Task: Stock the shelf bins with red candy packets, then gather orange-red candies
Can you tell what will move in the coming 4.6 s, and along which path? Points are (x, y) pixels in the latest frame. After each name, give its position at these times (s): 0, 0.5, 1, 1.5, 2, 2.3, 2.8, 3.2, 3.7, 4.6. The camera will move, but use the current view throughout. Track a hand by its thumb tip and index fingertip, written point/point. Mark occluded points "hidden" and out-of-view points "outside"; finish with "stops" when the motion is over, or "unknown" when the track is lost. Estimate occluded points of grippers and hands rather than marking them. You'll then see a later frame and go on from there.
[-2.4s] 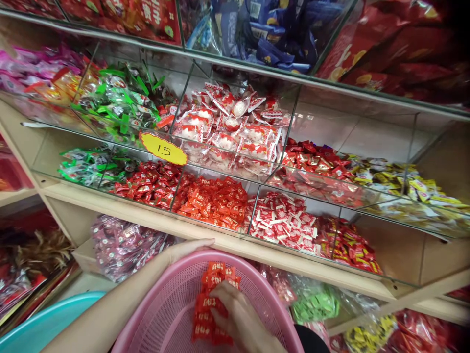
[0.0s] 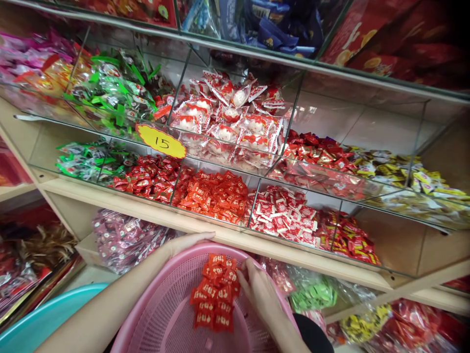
right hand: (242, 272)/(243, 275) (240, 273)/(239, 278) (242, 269)/(245, 283) (238, 270)/(244, 288) (235, 273)/(241, 288) (236, 272)/(242, 287) (235, 273)/(241, 287) (236, 271)/(242, 285) (228, 294)/(233, 304) (232, 287)/(242, 298)

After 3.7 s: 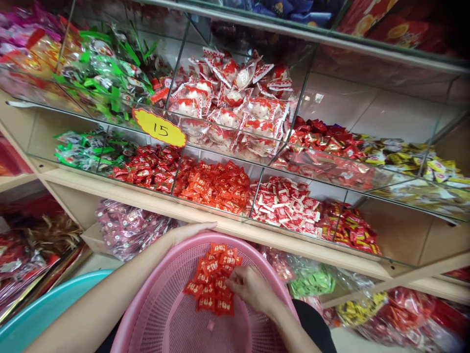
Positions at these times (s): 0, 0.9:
right hand: (229, 281)/(234, 290) (233, 274)/(242, 284)

